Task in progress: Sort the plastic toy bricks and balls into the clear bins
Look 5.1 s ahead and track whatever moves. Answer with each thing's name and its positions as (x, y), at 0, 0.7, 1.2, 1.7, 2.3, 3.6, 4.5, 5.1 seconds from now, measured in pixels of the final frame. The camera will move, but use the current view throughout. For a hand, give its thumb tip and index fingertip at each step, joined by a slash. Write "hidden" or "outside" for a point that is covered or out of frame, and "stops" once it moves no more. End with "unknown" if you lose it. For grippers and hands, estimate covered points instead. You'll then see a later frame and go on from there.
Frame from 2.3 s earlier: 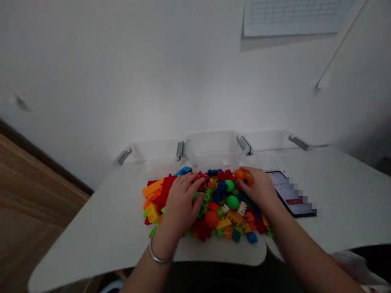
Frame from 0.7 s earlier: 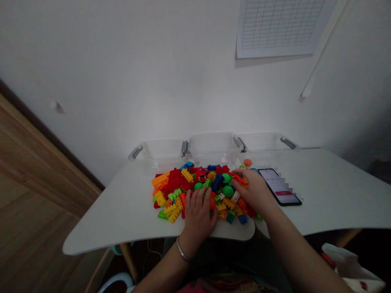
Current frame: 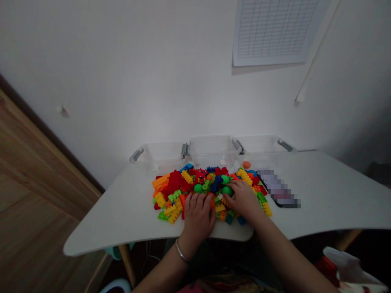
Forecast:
green ball: (227, 191) (263, 141) (248, 152) (272, 157) stops
blue ball: hidden hidden hidden hidden (254, 172) (251, 171) (252, 147) (257, 151)
right hand: (225, 192)/(225, 186) (259, 142)/(263, 136) (250, 150)/(252, 151) (258, 150)/(256, 146) (253, 172)/(253, 170) (247, 170)/(251, 170) (250, 148)/(252, 144) (250, 149)/(249, 148)

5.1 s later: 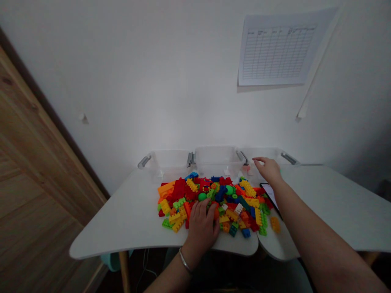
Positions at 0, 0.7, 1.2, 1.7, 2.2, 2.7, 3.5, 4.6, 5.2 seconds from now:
blue ball: (261, 163) (268, 169) stops
green ball: (229, 190) (229, 189) (231, 187) (258, 163) (254, 162) (251, 175) stops
orange ball: (216, 213) (216, 213) (216, 213) (216, 213) (216, 213) (216, 213) (216, 210) (235, 182) (261, 157)
left hand: (214, 218)/(216, 205) (213, 218)/(216, 205) (214, 218)/(216, 205) (215, 217)/(217, 204) (215, 217)/(217, 204) (215, 217)/(217, 205) (216, 214)/(213, 199) (212, 219)/(206, 197) (208, 217)/(203, 195)
right hand: (255, 160)/(254, 160) (230, 193)/(228, 185) (232, 190)/(232, 183) (256, 165)/(260, 159) (253, 161)/(257, 161) (254, 162)/(257, 166) (222, 207)/(220, 200) (235, 187)/(236, 179) (260, 158)/(267, 154)

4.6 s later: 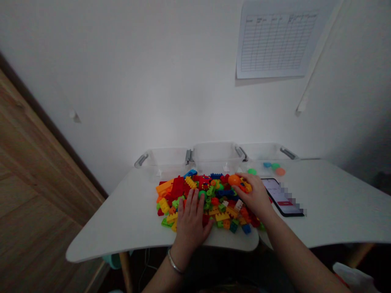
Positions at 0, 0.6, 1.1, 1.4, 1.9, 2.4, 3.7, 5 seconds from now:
orange ball: (234, 180) (260, 153) (268, 173) stops
green ball: (202, 195) (202, 195) (202, 195) (202, 195) (202, 195) (203, 195) (204, 195) (250, 146)
right hand: (234, 184)/(235, 176) (259, 154)/(266, 149) (257, 157)/(266, 151) (257, 152)/(266, 145) (213, 195)/(209, 186) (205, 199)/(203, 192) (206, 200)/(201, 192) (249, 147)/(254, 139)

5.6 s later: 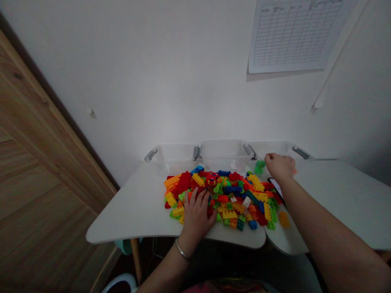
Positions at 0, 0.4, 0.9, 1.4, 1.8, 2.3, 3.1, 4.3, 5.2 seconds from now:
red patterned ball: (211, 178) (211, 178) (211, 178) (210, 179) (210, 174) (250, 149) (261, 159) (257, 165) (257, 165)
right hand: (269, 156)/(269, 158) (268, 153)/(269, 149) (215, 179)/(212, 170) (210, 183)/(209, 170) (209, 180)/(209, 166) (245, 153)/(255, 140) (260, 154)/(262, 156) (222, 184)/(223, 175) (221, 186)/(224, 177)

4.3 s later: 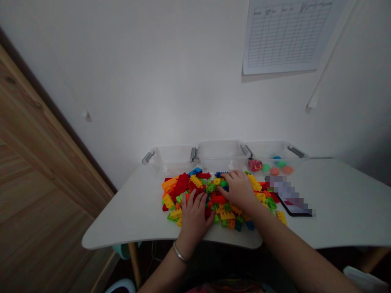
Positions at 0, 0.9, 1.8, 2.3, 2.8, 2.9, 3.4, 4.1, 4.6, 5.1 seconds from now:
green ball: (224, 184) (223, 185) (267, 147) (260, 160) (258, 165) stops
large red toy brick: (182, 183) (182, 183) (182, 183) (182, 183) (182, 183) (182, 183) (182, 183) (182, 183) (180, 184) (155, 158)
left hand: (211, 210)/(208, 195) (211, 210)/(208, 195) (211, 210)/(208, 195) (211, 211)/(208, 195) (212, 210)/(209, 196) (212, 211)/(208, 195) (213, 211)/(207, 194) (178, 194)/(179, 186) (176, 192)/(179, 191) (151, 169)/(155, 169)
right hand: (219, 186)/(221, 176) (219, 187)/(221, 178) (267, 149)/(269, 142) (262, 156)/(260, 157) (262, 154)/(260, 154) (264, 156)/(261, 154) (255, 198)/(253, 189) (255, 205)/(252, 196) (252, 205)/(249, 197) (252, 206)/(248, 197)

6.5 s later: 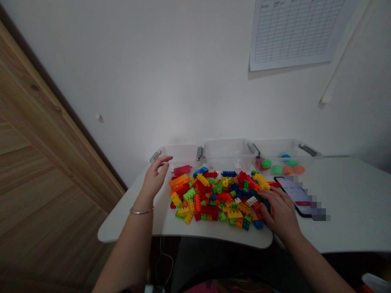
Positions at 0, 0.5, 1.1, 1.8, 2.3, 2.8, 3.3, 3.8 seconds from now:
large orange toy brick: (179, 181) (179, 181) (180, 181) (171, 166) (167, 147) (203, 147) (221, 148) (214, 165)
left hand: (168, 163)/(171, 158) (170, 188)/(170, 180) (172, 187)/(172, 181) (166, 178)/(162, 172) (163, 157)/(160, 153) (198, 158)/(194, 151) (213, 153)/(217, 143) (216, 158)/(219, 154)

